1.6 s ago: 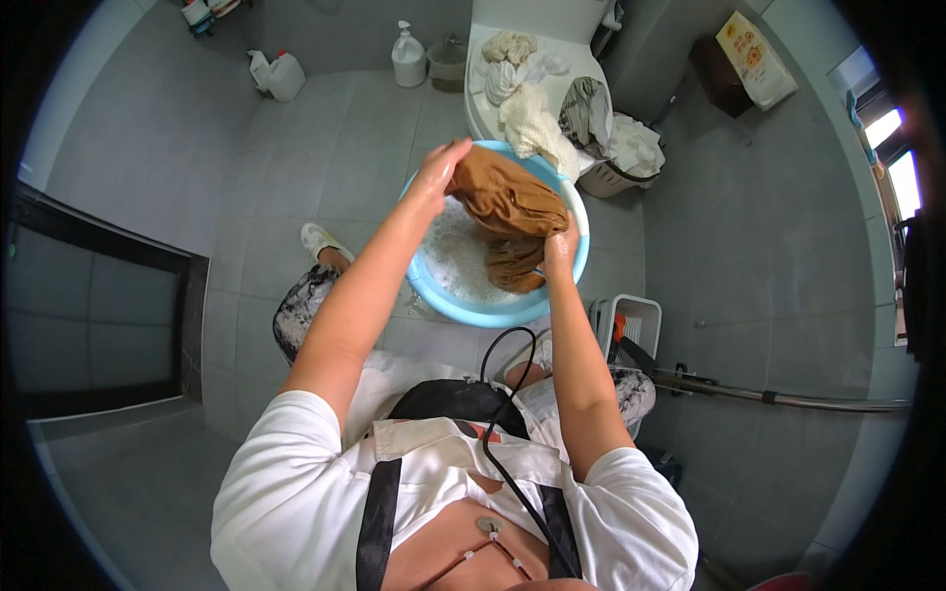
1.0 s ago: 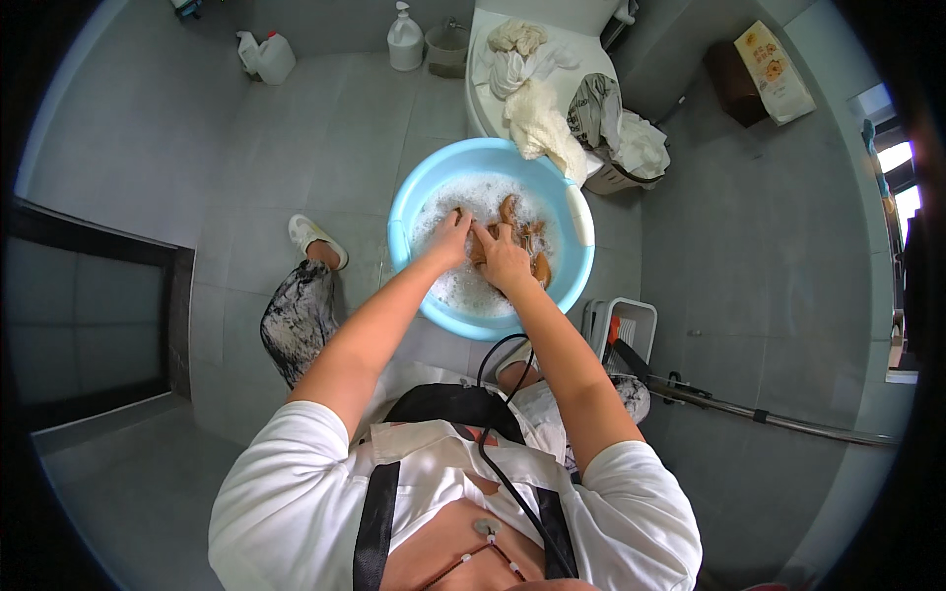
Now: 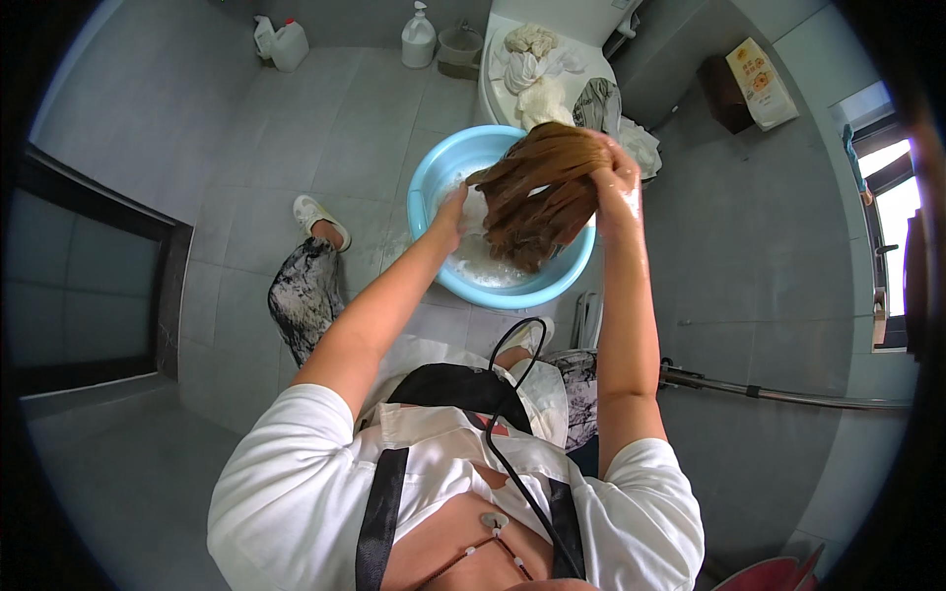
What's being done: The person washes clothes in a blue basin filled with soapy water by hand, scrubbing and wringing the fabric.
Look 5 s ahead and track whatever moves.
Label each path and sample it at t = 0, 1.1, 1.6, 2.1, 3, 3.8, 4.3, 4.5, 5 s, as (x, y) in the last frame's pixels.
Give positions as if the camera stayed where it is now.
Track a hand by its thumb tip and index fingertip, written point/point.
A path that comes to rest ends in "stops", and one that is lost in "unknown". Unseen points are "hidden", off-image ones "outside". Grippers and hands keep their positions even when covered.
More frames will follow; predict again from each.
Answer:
brown garment: (542, 192) (496, 242) (508, 245) (494, 218) (493, 226) (502, 226) (505, 235) (509, 226) (494, 232)
left hand: (460, 182)/(463, 190) (471, 191)/(455, 193) (472, 179)/(474, 189) (482, 175)/(508, 184) (460, 179)/(464, 179) (476, 167)/(496, 173) (487, 194)/(501, 198) (464, 163)/(478, 174) (471, 196)/(451, 194)
right hand: (587, 159)/(577, 132) (503, 234)/(515, 214) (521, 212)/(518, 197) (476, 233)/(488, 206) (508, 228)/(515, 205) (513, 218)/(514, 189) (526, 193)/(529, 200) (548, 205)/(549, 211) (494, 206)/(502, 188)

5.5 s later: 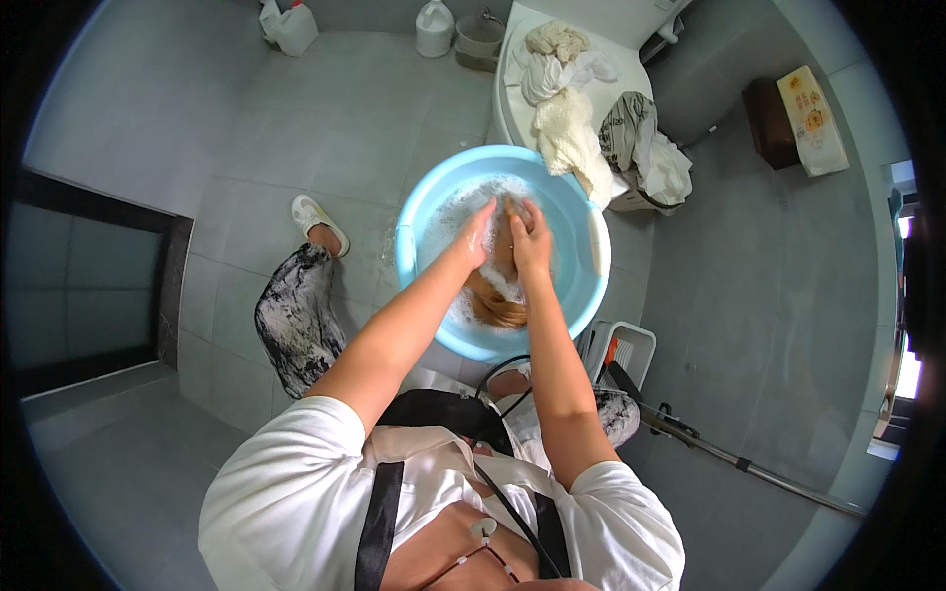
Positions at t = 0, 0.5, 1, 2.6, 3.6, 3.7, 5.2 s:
brown garment: (500, 266) (495, 276) (499, 248) (531, 249) (510, 211) (509, 214) (492, 254)
left hand: (496, 198)/(504, 202) (503, 209)/(512, 221) (481, 207)/(467, 199) (490, 190)/(491, 179) (484, 183)/(507, 180) (485, 186)/(505, 185) (480, 217)/(481, 200)
right hand: (516, 221)/(519, 208) (514, 229)/(518, 233) (524, 226)/(541, 215) (548, 229)/(551, 216) (581, 229)/(566, 214) (576, 234)/(561, 220) (524, 231)/(528, 209)

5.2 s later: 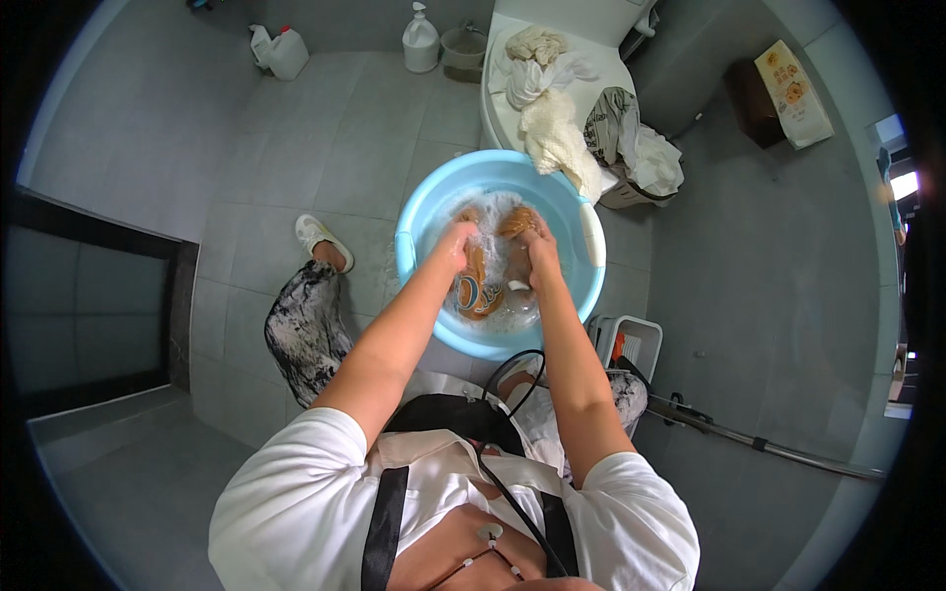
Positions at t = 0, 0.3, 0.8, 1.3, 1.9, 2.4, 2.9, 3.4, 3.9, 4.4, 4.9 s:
brown garment: (492, 257) (484, 256) (501, 259) (494, 258) (482, 292) (495, 252) (506, 264) (512, 264) (503, 268) (508, 277) (501, 295)
left hand: (478, 222)/(479, 206) (464, 190)/(498, 195) (507, 203)/(523, 218) (480, 209)/(471, 205) (467, 249)/(473, 239) (486, 189)/(509, 206) (521, 203)/(510, 210) (486, 248)/(474, 227) (470, 275)/(474, 267) (481, 261)/(493, 240) (486, 239)/(494, 230)
right hand: (522, 232)/(524, 212) (485, 269)/(489, 232) (501, 243)/(516, 236) (552, 230)/(557, 224) (512, 259)/(520, 247) (498, 246)/(516, 214) (538, 232)/(542, 226) (563, 255)/(562, 243) (519, 246)/(507, 230) (520, 254)/(535, 223) (516, 268)/(527, 255)

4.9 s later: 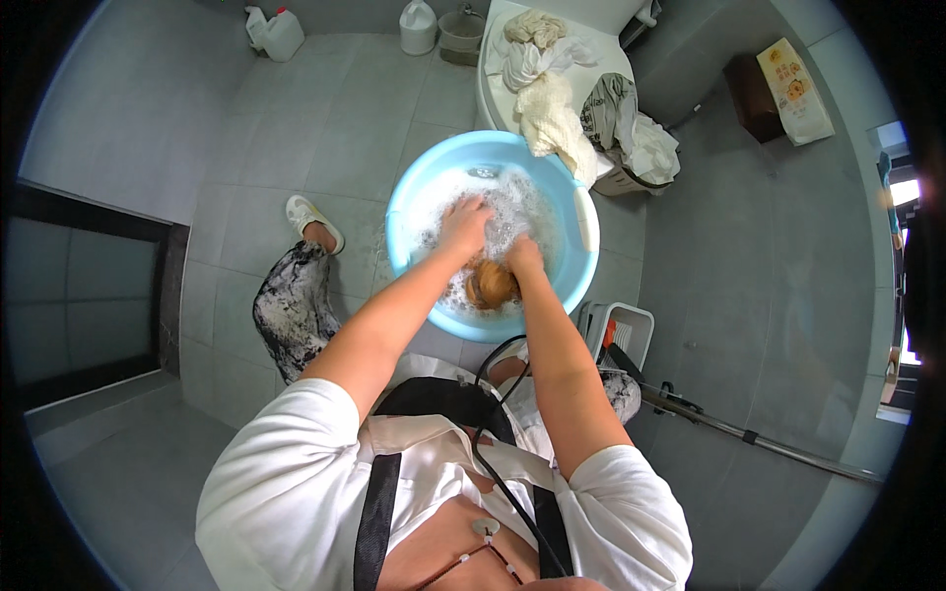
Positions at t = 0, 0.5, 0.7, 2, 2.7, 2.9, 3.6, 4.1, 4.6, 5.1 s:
brown garment: (492, 278) (504, 243) (493, 244) (493, 261) (500, 237) (490, 234) (502, 230) (511, 232) (518, 235) (517, 237)
left hand: (478, 221)/(486, 212) (461, 199)/(477, 210) (472, 183)/(504, 195) (449, 203)/(456, 202) (454, 178)/(486, 181) (475, 177)/(503, 181) (488, 181)/(492, 185) (500, 163)/(508, 167) (485, 191)/(485, 163) (510, 237)/(512, 182)
right hand: (508, 252)/(519, 239) (513, 228)/(527, 198) (485, 259)/(509, 210) (501, 250)/(512, 236) (514, 240)/(515, 195) (480, 262)/(486, 224) (510, 246)/(520, 227) (521, 235)/(553, 175) (569, 192)/(558, 159) (560, 177)/(541, 166)

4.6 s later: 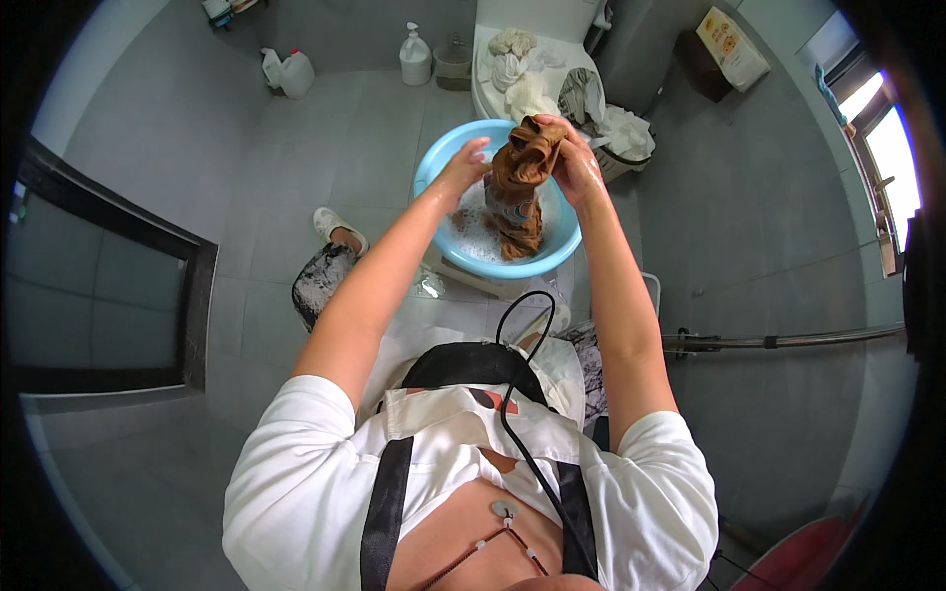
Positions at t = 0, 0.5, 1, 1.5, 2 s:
brown garment: (519, 180) (519, 190) (505, 207) (517, 216) (521, 177)
left hand: (488, 158)/(485, 142) (513, 180)/(508, 147) (493, 171)/(488, 177) (503, 191)/(517, 183) (478, 145)/(490, 150)
right hand: (551, 140)/(539, 118) (544, 140)/(529, 135) (534, 175)/(519, 171) (542, 169)/(537, 171) (549, 123)/(537, 113)

